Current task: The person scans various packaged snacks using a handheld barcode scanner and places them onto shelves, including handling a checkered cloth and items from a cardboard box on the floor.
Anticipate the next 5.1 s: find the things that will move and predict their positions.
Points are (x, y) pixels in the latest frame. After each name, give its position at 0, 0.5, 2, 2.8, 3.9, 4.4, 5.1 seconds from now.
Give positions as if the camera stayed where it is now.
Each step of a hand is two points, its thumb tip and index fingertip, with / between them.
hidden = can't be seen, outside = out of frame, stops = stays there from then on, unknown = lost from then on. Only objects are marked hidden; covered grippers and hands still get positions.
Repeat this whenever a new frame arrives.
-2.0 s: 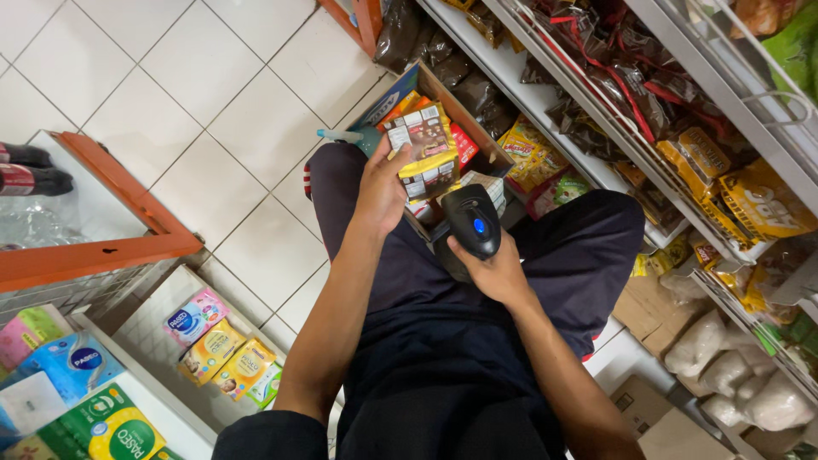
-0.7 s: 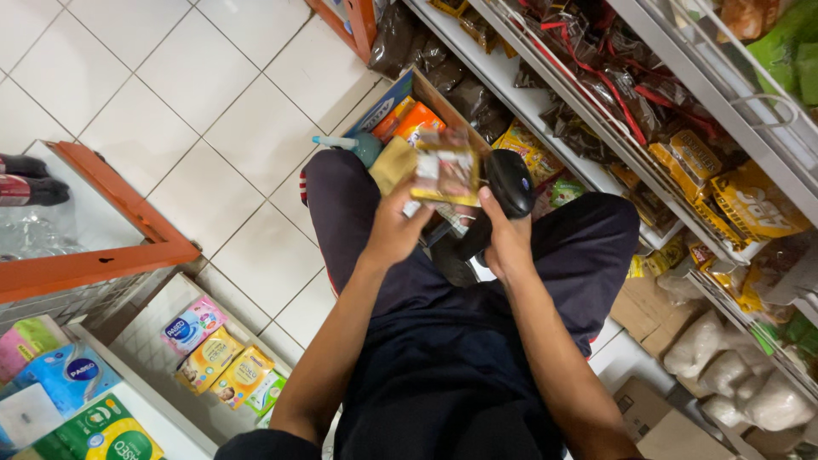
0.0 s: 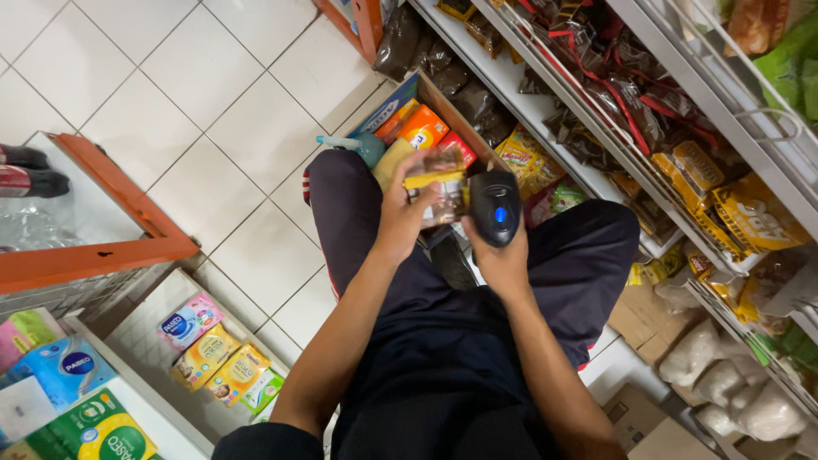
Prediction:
black handheld barcode scanner: (495, 207) (468, 222) (474, 222) (501, 181) (484, 193) (464, 216) (503, 185)
brown and yellow sachet strip: (436, 183) (423, 146) (430, 174) (441, 200) (408, 162) (418, 159) (390, 177)
left hand: (438, 188)/(429, 154) (429, 174)/(384, 126) (430, 188)/(428, 173) (439, 204)/(407, 157) (401, 164)/(399, 149) (411, 166)/(404, 142) (367, 154)/(371, 148)
right hand: (463, 224)/(483, 206) (444, 240)/(455, 227) (447, 238)/(451, 238) (464, 197)/(476, 179) (454, 211)/(461, 206) (436, 234)/(442, 222) (482, 197)/(491, 193)

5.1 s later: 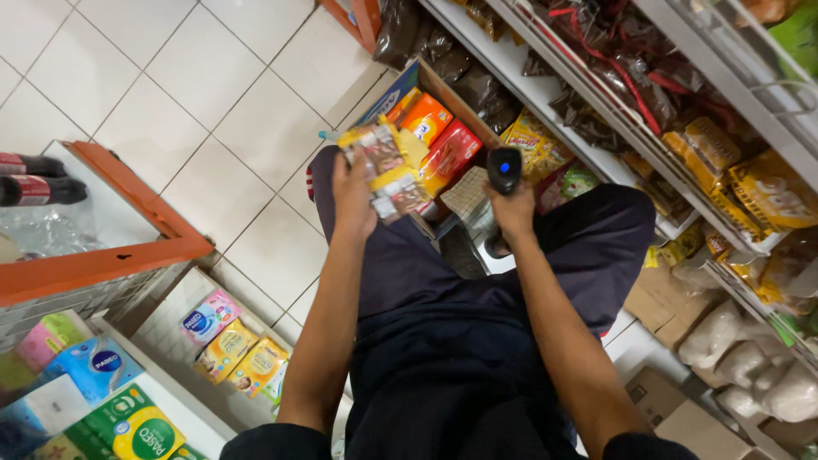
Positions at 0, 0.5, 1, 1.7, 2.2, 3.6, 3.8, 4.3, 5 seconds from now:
black handheld barcode scanner: (505, 169) (484, 173) (465, 171) (455, 202) (514, 171) (496, 194) (480, 191) (507, 190) (568, 186)
brown and yellow sachet strip: (385, 170) (423, 195) (435, 190) (418, 172) (421, 191) (450, 193) (447, 193) (447, 190) (514, 212)
white checkered cloth: (467, 194) (462, 197) (480, 139) (449, 228) (485, 178) (491, 166) (493, 162) (493, 175) (504, 222)
left hand: (359, 148)/(364, 142) (417, 185)/(412, 168) (439, 186)/(437, 171) (415, 166)/(423, 161) (400, 171)/(413, 163) (439, 180)/(441, 172) (438, 182)/(438, 177) (437, 179)/(436, 171) (485, 220)/(505, 224)
right hand: (483, 183)/(493, 179) (470, 192)/(483, 176) (454, 200)/(460, 190) (444, 235)/(451, 205) (487, 187)/(499, 177) (482, 210)/(496, 200) (473, 213)/(492, 188) (460, 195)/(466, 187) (554, 204)/(534, 189)

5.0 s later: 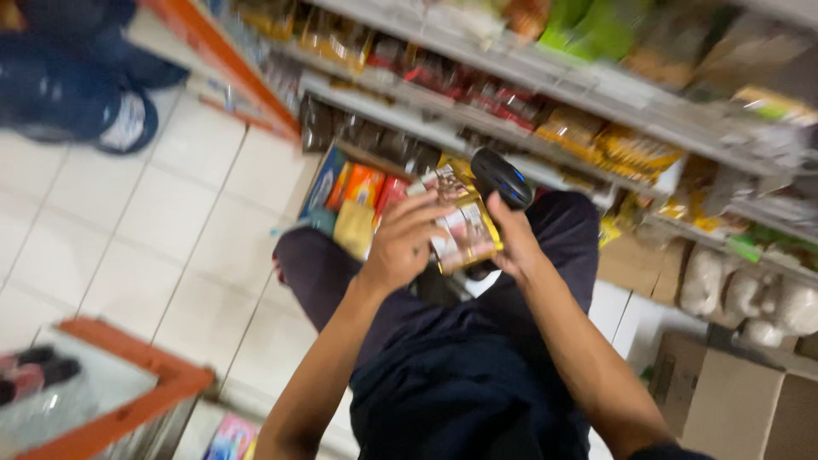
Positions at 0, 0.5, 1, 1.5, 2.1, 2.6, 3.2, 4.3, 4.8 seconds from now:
black handheld barcode scanner: (501, 179) (677, 169) outside hidden hidden hidden hidden (428, 200) (372, 208)
brown and yellow sachet strip: (456, 217) (555, 189) hidden hidden hidden hidden hidden hidden hidden
white checkered cloth: (438, 223) (429, 254) stops
left hand: (428, 232)/(443, 231) (526, 178)/(523, 147) unknown
right hand: (493, 199)/(474, 190) (582, 191)/(622, 144) outside unknown

